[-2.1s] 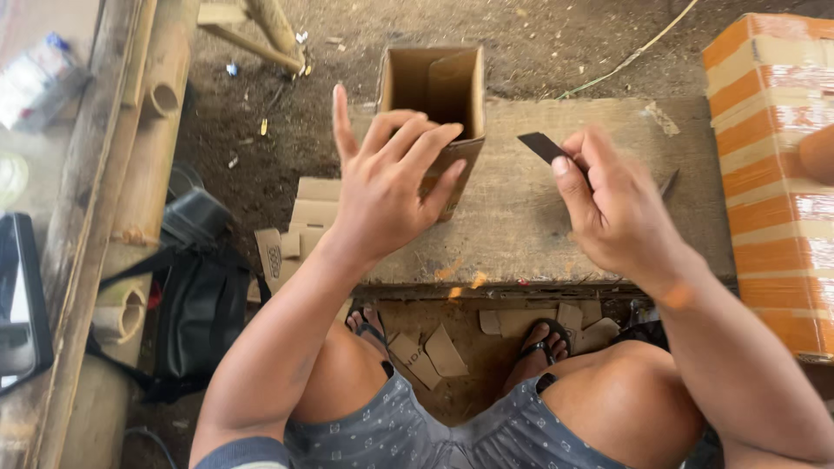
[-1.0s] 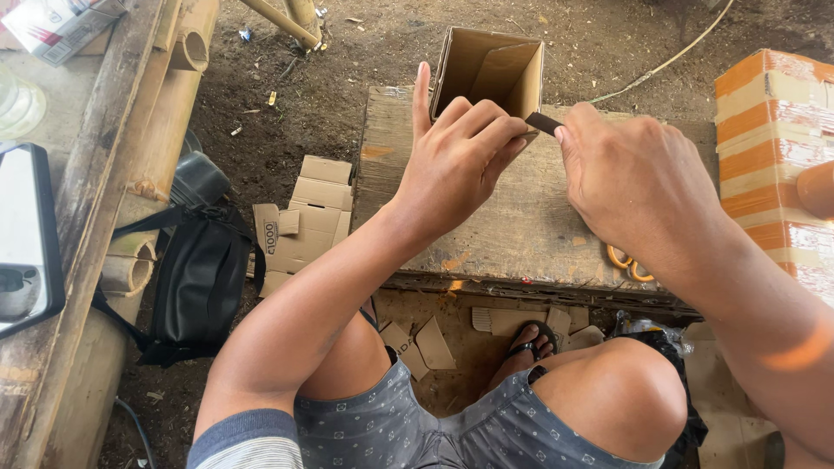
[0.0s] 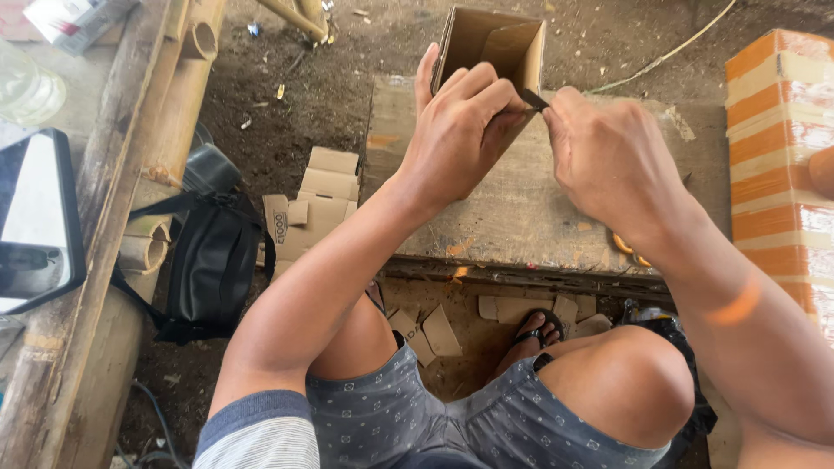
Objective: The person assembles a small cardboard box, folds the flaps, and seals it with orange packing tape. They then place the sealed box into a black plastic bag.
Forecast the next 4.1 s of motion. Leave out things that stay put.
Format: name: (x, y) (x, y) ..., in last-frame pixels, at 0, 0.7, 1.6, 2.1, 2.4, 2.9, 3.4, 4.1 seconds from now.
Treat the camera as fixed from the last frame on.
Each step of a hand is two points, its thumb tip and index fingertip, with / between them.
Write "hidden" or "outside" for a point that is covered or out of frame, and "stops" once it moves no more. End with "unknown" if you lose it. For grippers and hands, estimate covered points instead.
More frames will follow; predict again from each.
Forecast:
small tall cardboard box with orange tape: (489, 78) (492, 118) (486, 99) (485, 92) (483, 93) (482, 98) (472, 101) (466, 101)
dark flat cutter blade: (536, 102) (535, 104) (528, 112) (530, 114) (524, 114) (519, 122) (515, 121) (507, 130)
left hand: (524, 111)/(513, 117) (525, 112)/(508, 119) (489, 103)/(536, 73) (496, 99)/(540, 60) (494, 96)/(539, 58) (506, 107)/(540, 65) (495, 96)/(538, 50) (499, 98)/(534, 59)
right hand: (547, 114)/(562, 130) (542, 115)/(553, 137) (533, 133)/(536, 134) (549, 141)/(553, 137) (538, 134)/(544, 135) (544, 149)/(545, 142) (529, 135)/(535, 145) (513, 139)/(518, 140)

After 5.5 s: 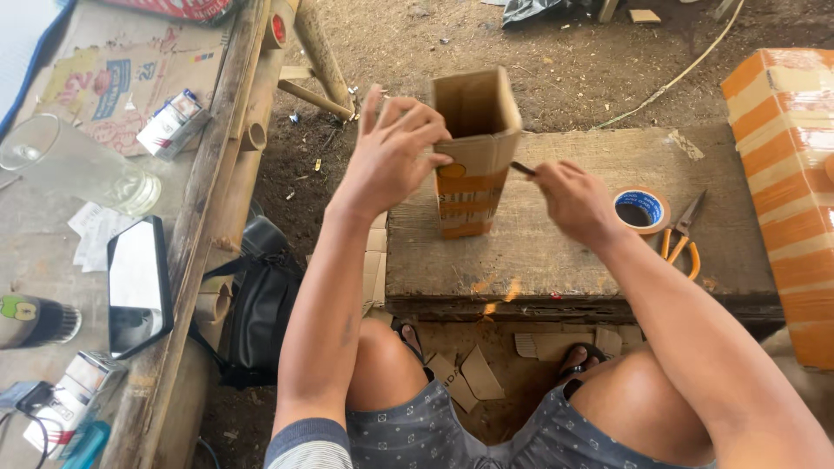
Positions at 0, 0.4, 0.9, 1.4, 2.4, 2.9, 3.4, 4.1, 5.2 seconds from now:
small tall cardboard box with orange tape: (473, 154) (466, 145) (456, 158) (453, 160) (455, 159) (464, 159) (459, 158) (465, 162) (465, 177)
dark flat cutter blade: (525, 171) (597, 137) (502, 143) (504, 143) (499, 139) (508, 146) (512, 151) (512, 161) hidden
left hand: (445, 159)/(440, 137) (511, 168)/(486, 142) (481, 160)/(475, 146) (487, 162)/(479, 150) (492, 149)/(483, 134) (493, 161)/(510, 117) (491, 149)/(506, 119) (485, 154)/(508, 118) (492, 147)/(496, 132)
right hand: (540, 179)/(546, 185) (606, 149)/(606, 163) (514, 148)/(529, 160) (514, 148)/(535, 163) (512, 145)/(528, 162) (518, 147)/(533, 160) (524, 157)/(534, 175) (517, 161)/(523, 173) (516, 175)/(509, 173)

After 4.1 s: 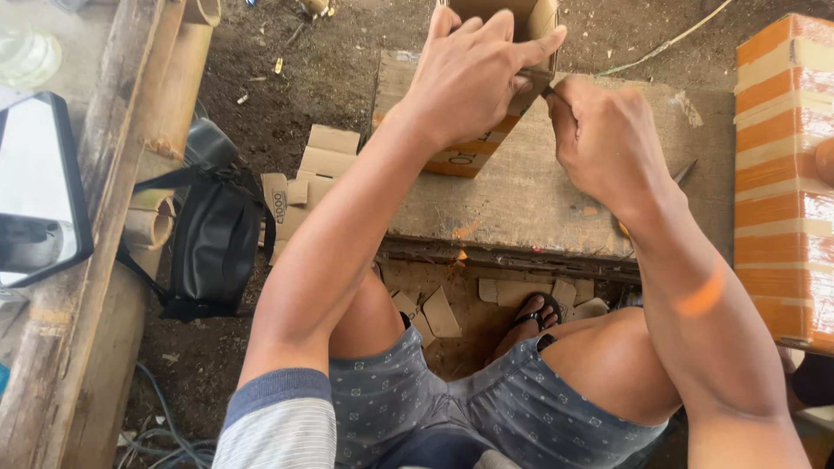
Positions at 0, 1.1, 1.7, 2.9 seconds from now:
small tall cardboard box with orange tape: (486, 85) (481, 104) (482, 90) (487, 74)
dark flat cutter blade: (547, 92) hidden (526, 105) (552, 54)
left hand: (513, 79)/(552, 35) (523, 71)/(530, 52) (521, 66)/(558, 16) (512, 83)/(506, 61)
right hand: (555, 93)/(557, 110) (542, 112)/(533, 108) (531, 109)/(531, 115) (571, 69)/(578, 91)

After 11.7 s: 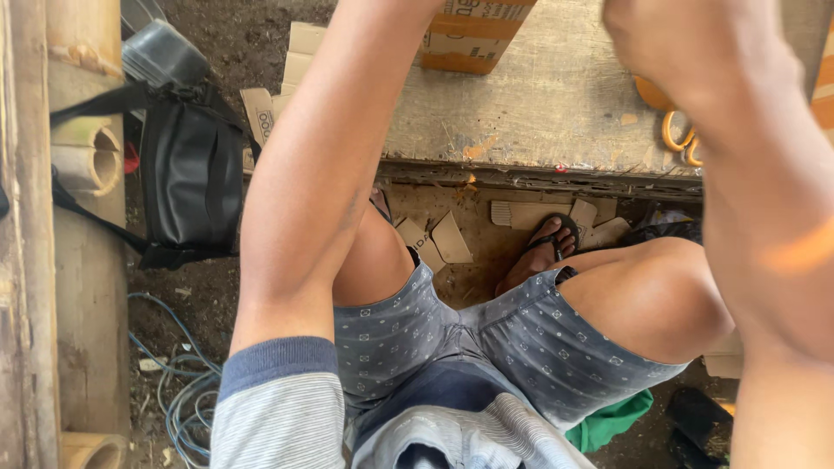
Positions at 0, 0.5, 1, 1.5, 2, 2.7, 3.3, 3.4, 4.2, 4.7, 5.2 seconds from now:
small tall cardboard box with orange tape: hidden outside outside outside outside outside outside outside outside (538, 76) (542, 79)
dark flat cutter blade: hidden outside outside outside outside (584, 6) (588, 126) (589, 126) (608, 120) (630, 114) (630, 114)

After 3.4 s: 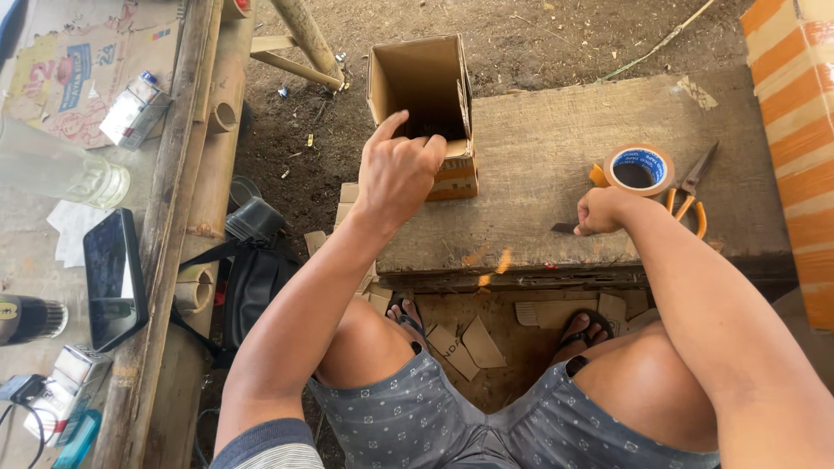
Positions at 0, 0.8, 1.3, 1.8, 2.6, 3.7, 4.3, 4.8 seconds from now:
small tall cardboard box with orange tape: (427, 117) (437, 143) (453, 208) (466, 208) (509, 112) (487, 224) (486, 228) (490, 233)
left hand: (420, 146)/(424, 165) (438, 176)/(385, 113) (419, 226)/(432, 154) (450, 227)/(453, 178) (462, 61)/(443, 68) (456, 219)/(423, 228) (466, 225)/(482, 183) (462, 235)/(470, 222)
right hand: (569, 236)/(583, 228) (478, 187)/(493, 138) (500, 249)/(507, 159) (515, 216)/(503, 171) (556, 77)/(558, 55) (530, 209)/(536, 216) (477, 216)/(475, 148) (463, 186)/(480, 181)

